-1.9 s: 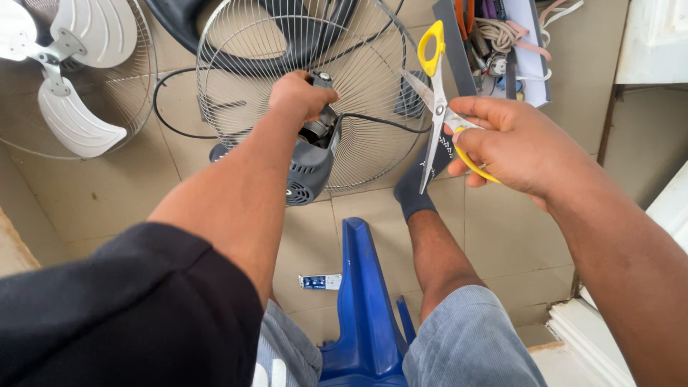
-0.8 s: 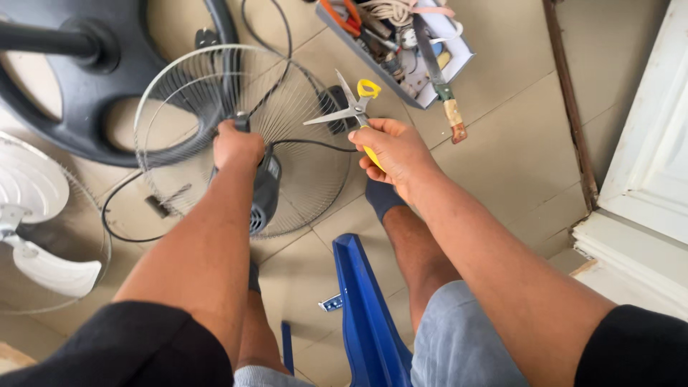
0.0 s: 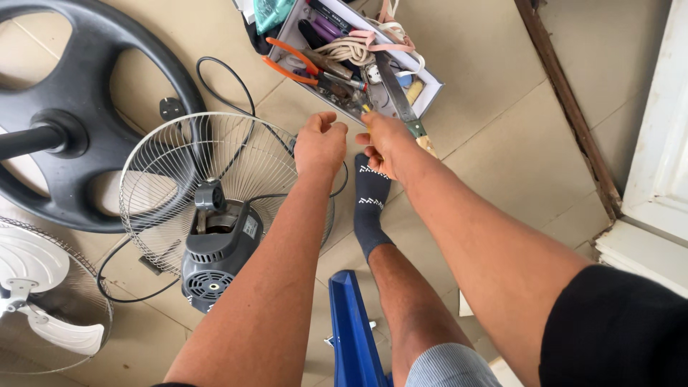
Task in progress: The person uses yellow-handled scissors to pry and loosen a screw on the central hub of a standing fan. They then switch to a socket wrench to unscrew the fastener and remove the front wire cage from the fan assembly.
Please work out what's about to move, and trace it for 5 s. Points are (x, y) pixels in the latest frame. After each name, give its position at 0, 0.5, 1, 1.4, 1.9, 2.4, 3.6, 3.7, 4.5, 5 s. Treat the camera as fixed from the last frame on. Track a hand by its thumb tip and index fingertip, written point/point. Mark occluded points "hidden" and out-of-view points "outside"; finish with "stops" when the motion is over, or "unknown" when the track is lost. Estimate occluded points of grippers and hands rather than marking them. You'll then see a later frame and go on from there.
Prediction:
yellow-handled scissors: (360, 105) (308, 27) (308, 27) (308, 27) (308, 27) (308, 27) (301, 42) (303, 40) (367, 103) (367, 103)
orange-handled pliers: (303, 69) (303, 69) (303, 69) (303, 69) (303, 69) (230, 56) (206, 51) (206, 49) (331, 94) (331, 94)
left hand: (340, 127)/(330, 118) (329, 128)/(325, 123) (296, 107)/(301, 106) (295, 88)/(293, 84) (259, 75)/(259, 48) (274, 95)/(275, 82) (269, 92)/(269, 66) (271, 77)/(275, 62) (181, 163)/(156, 118) (16, 357)/outside
right hand: (364, 116)/(361, 126) (342, 130)/(334, 136) (308, 115)/(294, 126) (300, 108)/(295, 121) (280, 85)/(276, 94) (270, 89)/(261, 88) (290, 81)/(282, 82) (289, 84)/(282, 85) (294, 76)/(293, 79) (138, 177)/(143, 173)

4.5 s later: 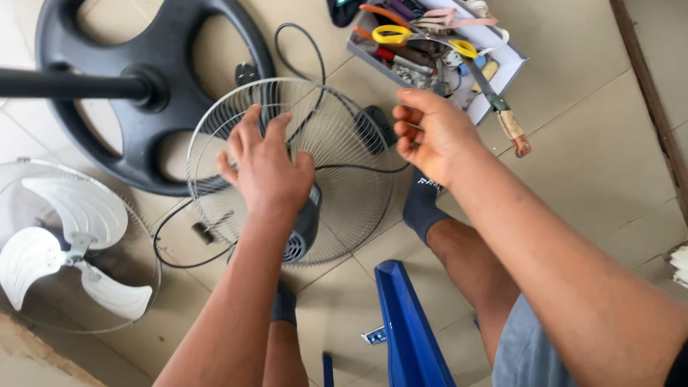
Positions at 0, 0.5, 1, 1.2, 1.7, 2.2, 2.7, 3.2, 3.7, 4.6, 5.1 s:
fan motor head with wire cage: (296, 193) (296, 193) (296, 193) (296, 193) (296, 193) (296, 193) (296, 193) (325, 220) (351, 207) (332, 227) (335, 250)
T-shaped metal socket wrench: (208, 230) (208, 230) (208, 230) (208, 230) (208, 230) (234, 247) (260, 264) (359, 279) (384, 263) (374, 323) (366, 369)
left hand: (299, 160)/(285, 119) (169, 303)/(143, 274) outside outside outside/(159, 378) (183, 288)/(185, 277) (227, 262)/(229, 254) (309, 240)/(307, 242) (334, 223)/(333, 228) (336, 214)/(309, 199) (351, 228)/(311, 217)
right hand: (408, 95)/(403, 97) (301, 168)/(297, 164) (181, 357)/(179, 340) (171, 386)/(173, 370) (244, 285)/(247, 280) (244, 223)/(248, 212) (259, 250)/(260, 243) (348, 259)/(354, 243) (379, 248)/(379, 225) (344, 289)/(346, 245) (373, 343)/(366, 300)

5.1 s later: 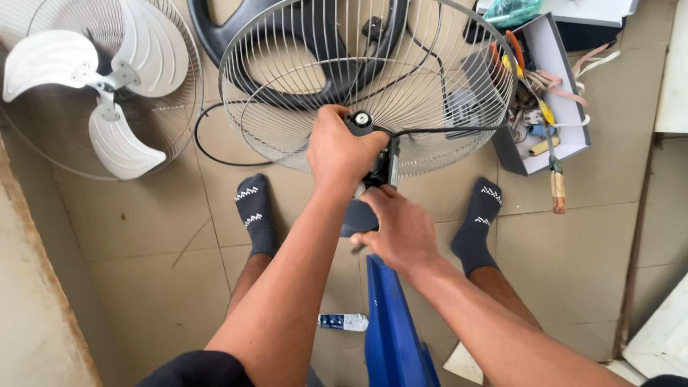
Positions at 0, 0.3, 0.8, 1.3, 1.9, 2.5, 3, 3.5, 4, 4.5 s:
fan motor head with wire cage: (365, 140) (339, 171) (333, 208) (333, 210) (337, 217) (339, 219) stops
T-shaped metal socket wrench: (363, 241) (414, 218) (401, 218) (406, 220) (391, 268) (408, 273) (401, 268) (407, 266) (400, 259) (407, 233)
left hand: (379, 134)/(342, 110) (361, 169)/(333, 142) (370, 210)/(344, 182) (378, 214)/(353, 178) (373, 232)/(356, 205) (368, 230)/(353, 206) (371, 232)/(356, 209) (370, 236)/(357, 212) (372, 229)/(358, 205) (369, 231)/(356, 206)
right hand: (353, 241)/(363, 202) (401, 233)/(406, 192) (383, 213)/(392, 199) (397, 211)/(413, 199) (386, 243)/(400, 235) (397, 249)/(393, 257) (384, 250)/(388, 257) (392, 243)/(408, 254) (393, 233)/(378, 238) (382, 238)/(376, 226)

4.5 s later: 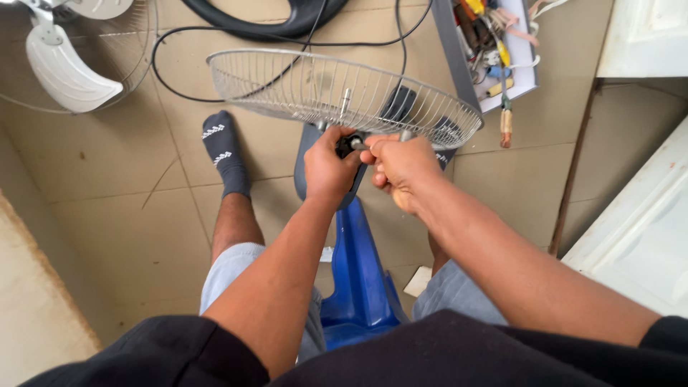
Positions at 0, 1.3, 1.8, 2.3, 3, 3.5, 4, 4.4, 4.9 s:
fan motor head with wire cage: (340, 131) (345, 111) (340, 124) (341, 121) (346, 122) (346, 116) (347, 117) (350, 114) (346, 119)
T-shaped metal socket wrench: (396, 142) (413, 135) (400, 153) (406, 157) (407, 156) (399, 156) (405, 146) (395, 147) (405, 121)
left hand: (362, 149)/(350, 128) (373, 127)/(360, 104) (365, 147)/(354, 125) (363, 142)/(350, 120) (368, 141)/(355, 120) (364, 131)/(360, 111) (352, 128)/(359, 113) (355, 113)/(363, 110) (359, 123)/(364, 121)
right hand: (374, 151)/(368, 143) (388, 132)/(383, 134) (377, 146)/(386, 152) (395, 142)/(403, 147) (399, 140)/(410, 147) (394, 140)/(399, 144) (397, 134)/(392, 137) (392, 131)/(394, 129) (389, 131)/(382, 131)

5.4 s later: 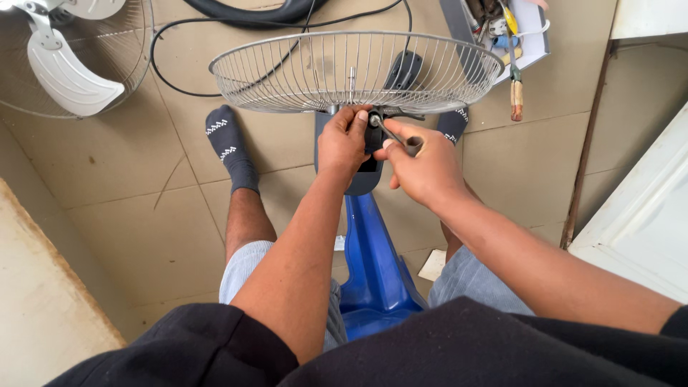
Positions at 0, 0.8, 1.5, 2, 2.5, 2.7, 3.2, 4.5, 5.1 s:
yellow-handled scissors: (505, 11) (505, 11) (505, 11) (505, 11) (505, 11) (505, 11) (505, 11) outside outside
fan motor head with wire cage: (353, 112) (350, 125) (349, 99) (344, 87) (355, 67) (355, 66) (356, 65) (352, 51) (347, 36)
T-shaped metal socket wrench: (404, 142) (416, 156) (413, 112) (418, 114) (413, 89) (453, 98) (451, 73) hidden hidden
left hand: (364, 114)/(370, 109) (363, 128)/(365, 126) (354, 87)/(361, 85) (357, 87)/(361, 86) (343, 47)/(353, 45) (342, 47)/(352, 45) (343, 36)/(349, 37) (324, 40)/(332, 42) (336, 22)/(339, 28)
right hand: (390, 146)/(383, 123) (395, 158)/(387, 141) (390, 118)/(379, 100) (403, 118)/(380, 98) (397, 84)/(388, 90) (442, 77)/(430, 83) (453, 60)/(449, 69) outside (537, 120)/(504, 54)

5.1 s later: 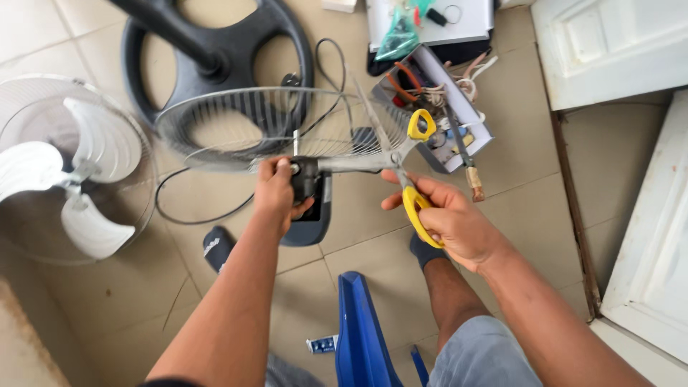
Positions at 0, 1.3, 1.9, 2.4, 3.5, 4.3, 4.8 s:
yellow-handled scissors: (394, 160) (348, 236) (341, 224) (348, 218) (349, 200) (345, 227) (365, 203)
fan motor head with wire cage: (298, 167) (307, 177) (303, 175) (305, 170) (306, 169) (309, 207) (304, 166)
left hand: (286, 161)/(291, 162) (318, 191)/(314, 172) (322, 189)/(318, 171) (325, 183)/(321, 165) (326, 177)/(326, 164) (331, 223)/(329, 208) (323, 175)/(322, 161)
right hand: (420, 221)/(389, 178) (362, 259)/(356, 264) (354, 244)/(350, 252) (364, 238)/(358, 245) (372, 220)/(374, 185) (406, 229)/(374, 219) (392, 230)/(381, 201)

